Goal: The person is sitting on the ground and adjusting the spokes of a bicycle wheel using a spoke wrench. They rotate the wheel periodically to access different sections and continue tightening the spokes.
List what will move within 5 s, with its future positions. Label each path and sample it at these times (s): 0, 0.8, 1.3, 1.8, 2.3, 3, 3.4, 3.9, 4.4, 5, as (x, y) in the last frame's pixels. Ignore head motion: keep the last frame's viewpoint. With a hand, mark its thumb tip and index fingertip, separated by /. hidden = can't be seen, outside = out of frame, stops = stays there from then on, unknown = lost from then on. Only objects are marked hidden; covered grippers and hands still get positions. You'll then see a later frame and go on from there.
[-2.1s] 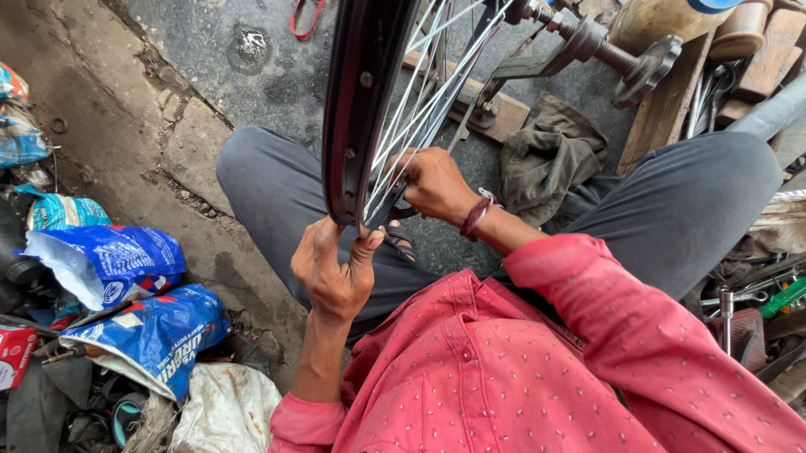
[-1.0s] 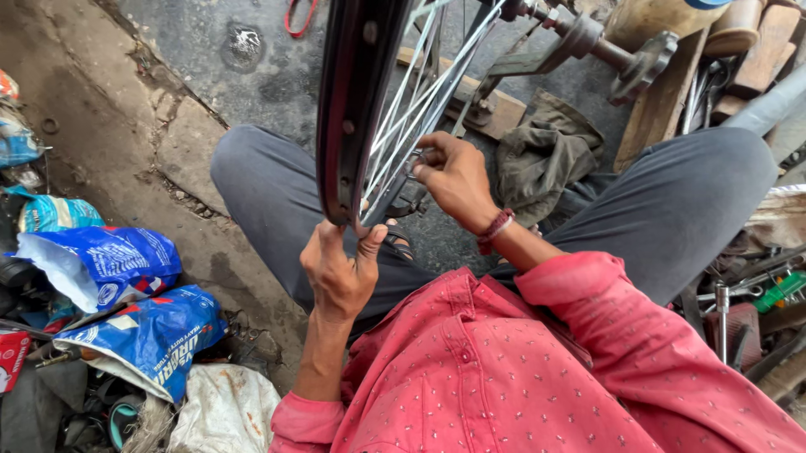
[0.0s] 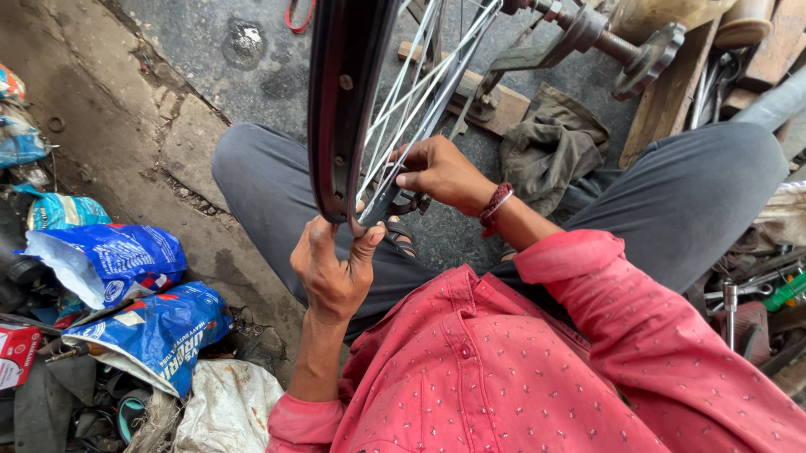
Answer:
small round metal spoke wrench: (397, 174) (393, 174) hidden hidden hidden (406, 174) (406, 175) (404, 175) (398, 178) (418, 174)
left hand: (383, 226)/(347, 209) (378, 231)/(343, 216) (378, 232)/(338, 215) (383, 231)/(349, 216) (385, 232)/(350, 214) (387, 228)/(354, 214) (388, 227)/(353, 214) (388, 229)/(355, 213) (385, 223)/(356, 214) (372, 243)/(323, 218)
right hand: (396, 181)/(384, 164) (393, 185)/(387, 165) (390, 175)/(379, 176) (377, 186)/(390, 166) (392, 169)/(381, 155) (400, 183)/(400, 159) (381, 174)/(393, 165) (395, 178)/(384, 163) (410, 179)/(392, 178) (422, 178)/(418, 160)

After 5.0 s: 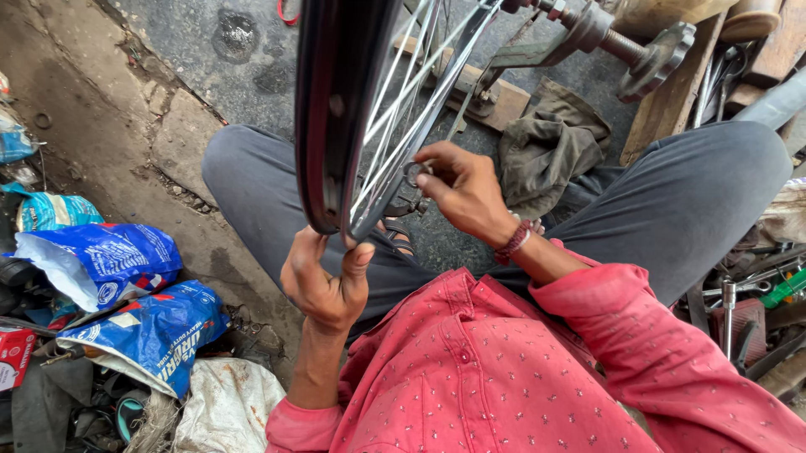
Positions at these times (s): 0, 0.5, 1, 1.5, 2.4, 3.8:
black-rimmed bicycle wheel: (375, 98) (367, 98) (372, 99) (385, 94) (359, 96) (358, 100)
small round metal spoke wrench: (416, 172) (380, 180) (392, 181) (457, 131) (557, 64) (552, 61)
left hand: (369, 247)/(319, 222) (369, 236)/(328, 220) (373, 236)/(335, 214) (385, 225)/(357, 207) (384, 227)/(340, 195) (366, 219)/(334, 203)
right hand: (420, 176)/(415, 159) (381, 182)/(398, 179) (399, 180)/(383, 163) (459, 136)/(460, 111) (554, 49)/(586, 11) (561, 48)/(582, 18)

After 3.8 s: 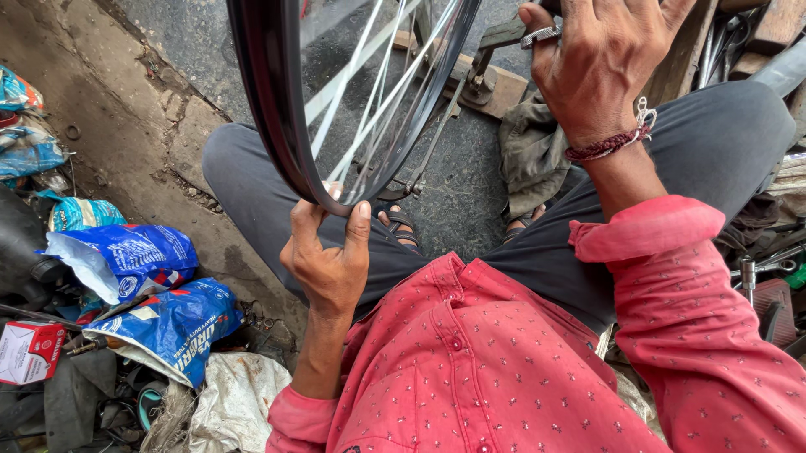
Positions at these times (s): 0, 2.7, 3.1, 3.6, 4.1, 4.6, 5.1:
small round metal spoke wrench: (540, 37) hidden hidden (536, 35) (437, 137) (386, 157) (378, 159)
left hand: (363, 203)/(331, 188) (363, 198)/(338, 186) (339, 211)/(283, 188) (361, 199)/(331, 187) (371, 200)/(346, 183) (372, 201)/(350, 180) (374, 200)/(354, 180)

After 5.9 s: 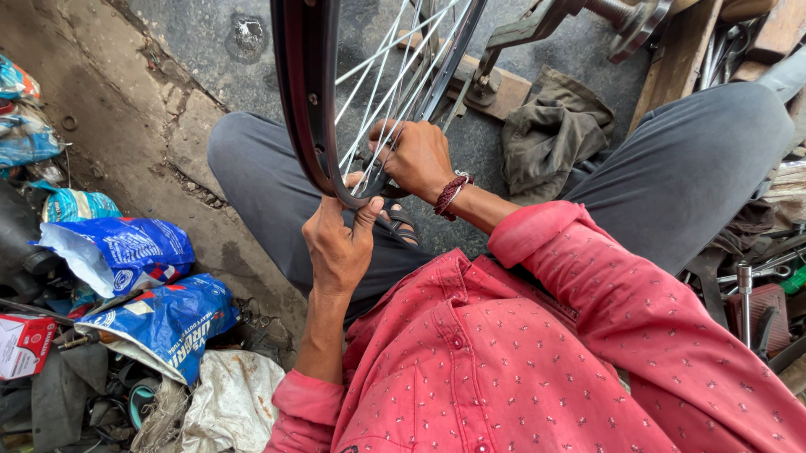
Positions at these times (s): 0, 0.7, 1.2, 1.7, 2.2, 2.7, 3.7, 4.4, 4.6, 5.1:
small round metal spoke wrench: (377, 152) (410, 140) (402, 139) (396, 145) (394, 150) (395, 152) (395, 138) (400, 153) (397, 160) (393, 159)
right hand: (370, 145)/(371, 139) (407, 143)/(402, 128) (394, 145)/(396, 132) (391, 143)/(402, 136) (397, 140)/(399, 124) (396, 166)/(379, 141) (388, 139)/(405, 138) (402, 159)/(397, 136) (398, 167)/(394, 146) (394, 170)/(382, 144)

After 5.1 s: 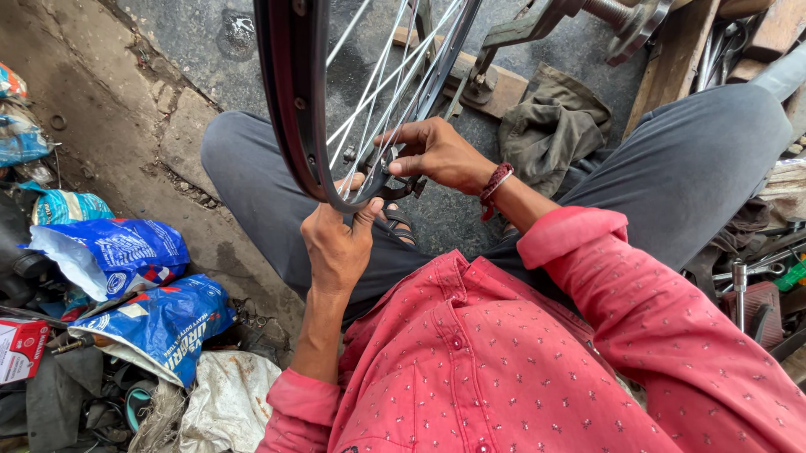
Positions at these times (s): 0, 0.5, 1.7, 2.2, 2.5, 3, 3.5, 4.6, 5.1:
small round metal spoke wrench: (389, 159) (374, 153) (384, 152) (377, 160) (374, 151) (377, 156) (373, 166) (392, 147) (383, 157)
right hand: (390, 170)/(378, 144) (372, 156)/(397, 151) (386, 156)/(380, 139) (379, 162)/(380, 149) (367, 152)/(376, 140) (399, 175)/(372, 147) (377, 169)/(380, 158) (392, 146)/(392, 133) (377, 157)/(391, 156)

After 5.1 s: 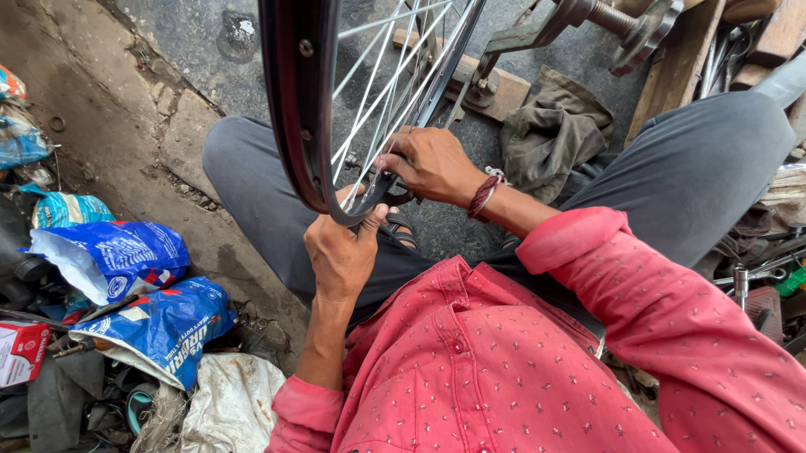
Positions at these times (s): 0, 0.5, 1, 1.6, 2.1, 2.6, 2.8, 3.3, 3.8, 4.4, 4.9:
small round metal spoke wrench: (384, 161) (389, 167) (379, 165) (387, 154) (381, 167) (370, 161) (368, 168) (380, 164) (381, 173) (412, 160) (393, 149)
right hand: (378, 161)/(392, 159) (386, 174)/(383, 153) (383, 167)/(402, 165) (387, 157)/(385, 149) (387, 177)/(378, 161) (366, 162)/(373, 156) (371, 171)/(366, 158) (391, 182)/(392, 159) (381, 177)/(383, 169) (417, 154)/(417, 144) (395, 151)/(391, 138)

